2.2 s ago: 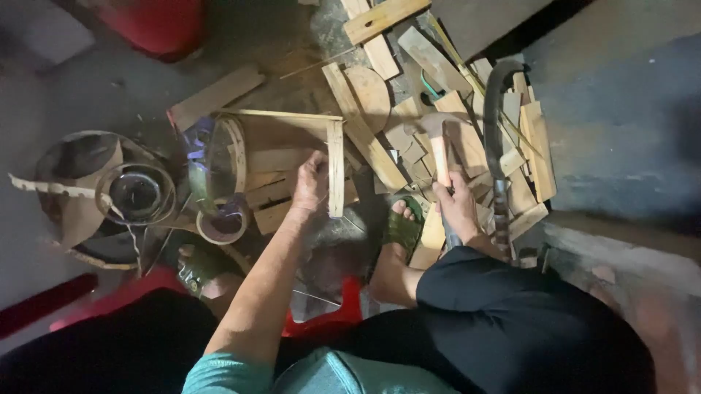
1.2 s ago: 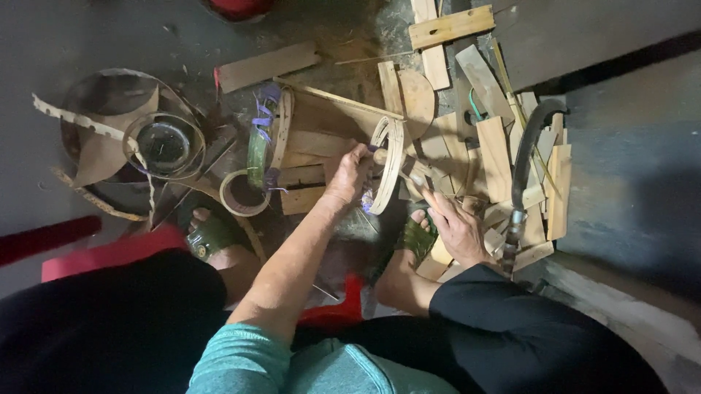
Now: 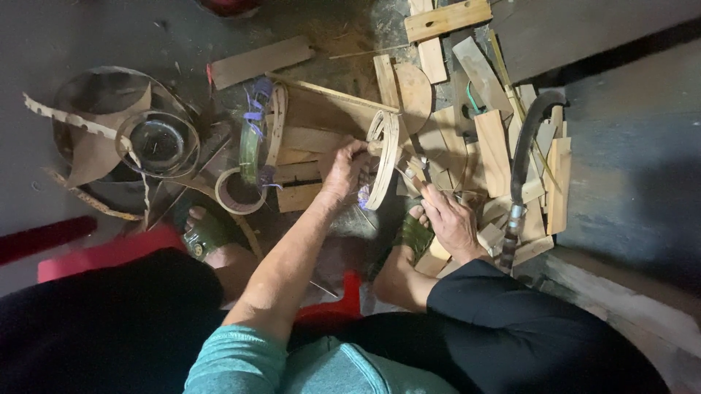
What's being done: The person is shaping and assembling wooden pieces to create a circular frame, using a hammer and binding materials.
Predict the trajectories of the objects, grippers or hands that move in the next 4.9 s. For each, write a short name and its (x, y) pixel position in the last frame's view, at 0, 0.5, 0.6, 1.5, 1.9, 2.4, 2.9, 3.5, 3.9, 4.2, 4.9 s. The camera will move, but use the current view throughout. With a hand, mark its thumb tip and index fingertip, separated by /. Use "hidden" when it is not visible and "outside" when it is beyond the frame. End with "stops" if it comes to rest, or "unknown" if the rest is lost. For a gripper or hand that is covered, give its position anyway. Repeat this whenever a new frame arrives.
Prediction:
wooden slat frame with two bamboo hoops: (322, 132) (322, 134) (323, 134) (305, 137) (305, 138) (309, 136) (313, 134) stops
claw hammer: (428, 197) (427, 199) (437, 199) (447, 198) (451, 199) (446, 195) (448, 195) (442, 199) (444, 195) (447, 193) (464, 185)
left hand: (370, 154)/(375, 153) (367, 154)/(373, 156) (368, 153)/(373, 156) (366, 154)/(368, 158) (363, 154)/(366, 158) (372, 154)/(371, 155) (376, 155)/(374, 154) (363, 148)/(367, 146) (379, 149)/(378, 155) (378, 149)/(373, 155) (386, 154)/(372, 147)
right hand: (424, 201)/(422, 186) (421, 204)/(422, 188) (428, 203)/(434, 187) (429, 202)/(429, 183) (433, 201)/(437, 181) (432, 201)/(433, 184) (433, 201)/(433, 182) (421, 202)/(423, 185) (422, 203)/(431, 183) (428, 199)/(432, 180) (450, 188)/(452, 181)

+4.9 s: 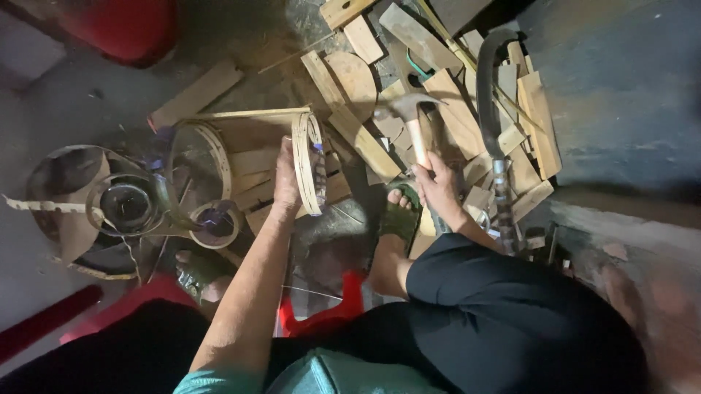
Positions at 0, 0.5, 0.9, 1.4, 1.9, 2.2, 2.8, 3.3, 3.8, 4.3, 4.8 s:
claw hammer: (423, 161) (423, 157) (423, 157) (423, 157) (423, 157) (423, 157) (423, 157) (420, 162) (390, 174) (387, 169) (394, 163)
left hand: (329, 155)/(314, 152) (321, 156)/(311, 152) (319, 156)/(309, 155) (316, 148)/(306, 147) (320, 141)/(312, 138) (324, 146)/(320, 144) (323, 146)/(317, 146) (319, 150)/(318, 148) (317, 154)/(319, 153) (312, 148)/(314, 151) (318, 152)/(315, 149)
right hand: (415, 166)/(417, 157) (383, 135)/(382, 133) (312, 131)/(324, 127) (314, 118)/(323, 126) (324, 145)/(328, 140) (320, 156)/(323, 144) (398, 120)/(399, 124) (418, 166)/(421, 172) (386, 170)/(383, 157) (382, 171)/(377, 154) (386, 168)/(385, 148)

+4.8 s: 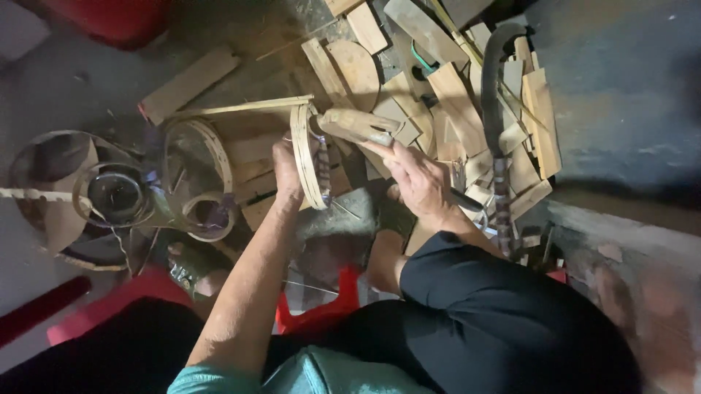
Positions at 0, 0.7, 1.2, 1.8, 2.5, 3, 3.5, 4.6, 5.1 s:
wooden slat frame with two bamboo hoops: (246, 150) (245, 151) (244, 148) (203, 126) (196, 112) (233, 130) (243, 147) stops
claw hammer: (400, 161) (420, 150) (422, 148) (422, 148) (422, 148) (422, 148) (422, 148) (399, 153) (402, 154)
left hand: (319, 146)/(315, 143) (321, 147)/(314, 148) (325, 143)/(313, 140) (299, 140)/(290, 134) (277, 134)/(274, 137) (316, 138)/(314, 130) (312, 139)/(311, 142) (318, 147)/(313, 150) (317, 149)/(314, 153)
right hand: (390, 165)/(389, 144) (414, 140)/(420, 151) (313, 123)/(326, 125) (283, 116)/(298, 108) (282, 104)/(288, 108) (311, 114)/(317, 113) (320, 113)/(330, 109) (384, 152)/(389, 156) (376, 146)/(374, 137)

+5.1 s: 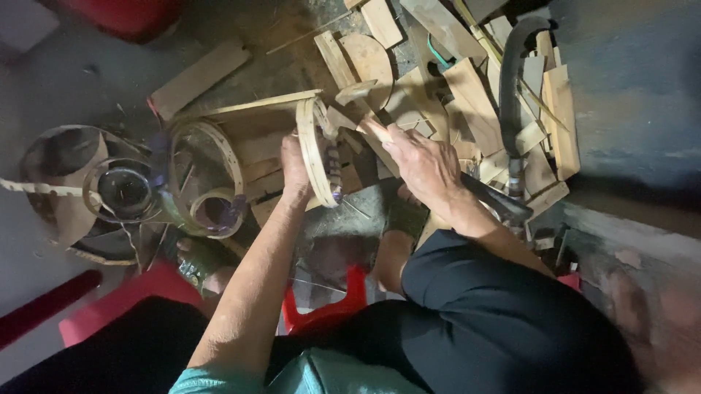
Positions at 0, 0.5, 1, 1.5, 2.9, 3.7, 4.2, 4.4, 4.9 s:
wooden slat frame with two bamboo hoops: (254, 148) (253, 142) (251, 148) (250, 146) (253, 134) (268, 138) (259, 138) (300, 204) outside
claw hammer: (416, 155) (416, 144) (410, 159) (423, 149) (402, 148) stops
left hand: (327, 146)/(324, 151) (325, 145)/(323, 149) (332, 132)/(336, 139) (326, 130)/(340, 142) (314, 159)/(314, 157) (228, 152)/(234, 155) (136, 102)/(162, 97) (143, 136)/(178, 129) outside/(237, 348)
right hand: (389, 146)/(387, 136) (401, 139)/(396, 121) (383, 150)/(384, 139) (405, 139)/(405, 128) (319, 112)/(338, 113) (329, 145)/(329, 138) (331, 177)/(337, 133) (408, 185)/(371, 20) outside/(336, 390)

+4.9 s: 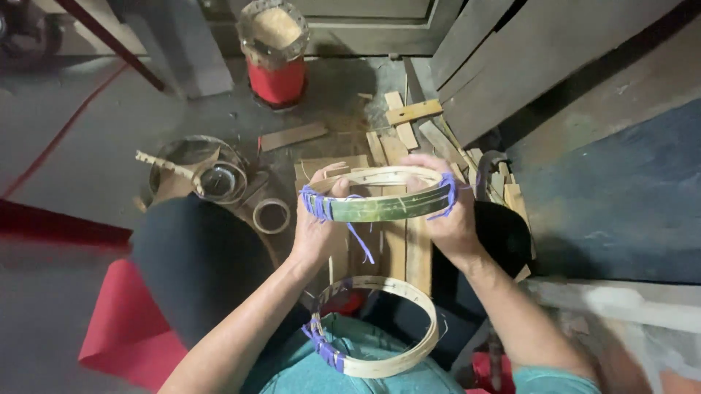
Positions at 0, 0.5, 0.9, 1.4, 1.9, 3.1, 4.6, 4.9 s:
wooden slat frame with two bamboo hoops: (378, 252) (358, 292) (362, 288) (372, 271) (391, 255) (406, 230) (357, 276) (358, 275)
left hand: (351, 179)/(353, 169) (335, 225)/(329, 202) (341, 228)/(343, 207) (345, 197)/(346, 208) (409, 178)/(374, 103) (348, 188)/(340, 191) (322, 225)/(317, 205) (326, 223)/(322, 204)
right hand: (402, 178)/(405, 156) (372, 225)/(374, 209) (390, 226)/(392, 214) (489, 195)/(454, 158) (379, 178)/(389, 168) (449, 162)/(446, 166) (367, 242)/(343, 201) (354, 235)/(336, 212)

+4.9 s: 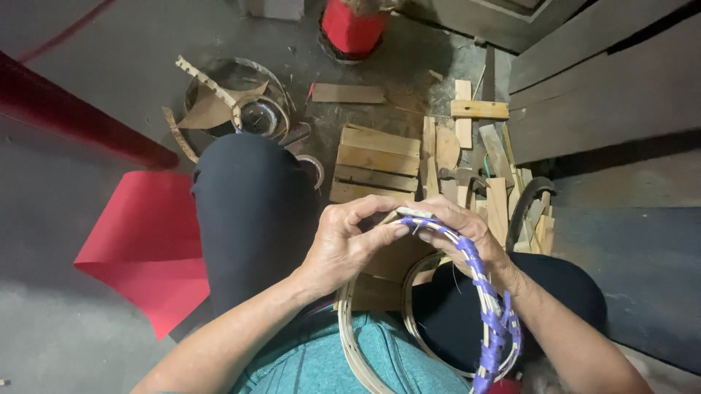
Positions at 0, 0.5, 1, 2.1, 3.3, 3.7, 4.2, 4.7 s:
wooden slat frame with two bamboo hoops: (422, 290) (426, 295) (424, 293) (428, 265) (417, 194) (422, 212) (427, 202) (425, 203)
claw hammer: (467, 195) (467, 195) (467, 195) hidden (461, 233) (500, 197) (495, 170) (468, 164)
left hand: (410, 226)/(411, 204) (420, 238)/(415, 217) (410, 229)/(409, 217) (384, 201)/(385, 195) (378, 167)/(369, 181) (390, 179)/(386, 184) (389, 162)/(383, 165) (384, 166)/(382, 173)
right hand: (417, 239)/(409, 210) (415, 242)/(413, 216) (415, 236)/(413, 210) (443, 194)/(441, 162) (454, 243)/(455, 245) (492, 221)/(496, 216) (496, 185)/(487, 171) (475, 179)/(467, 168)

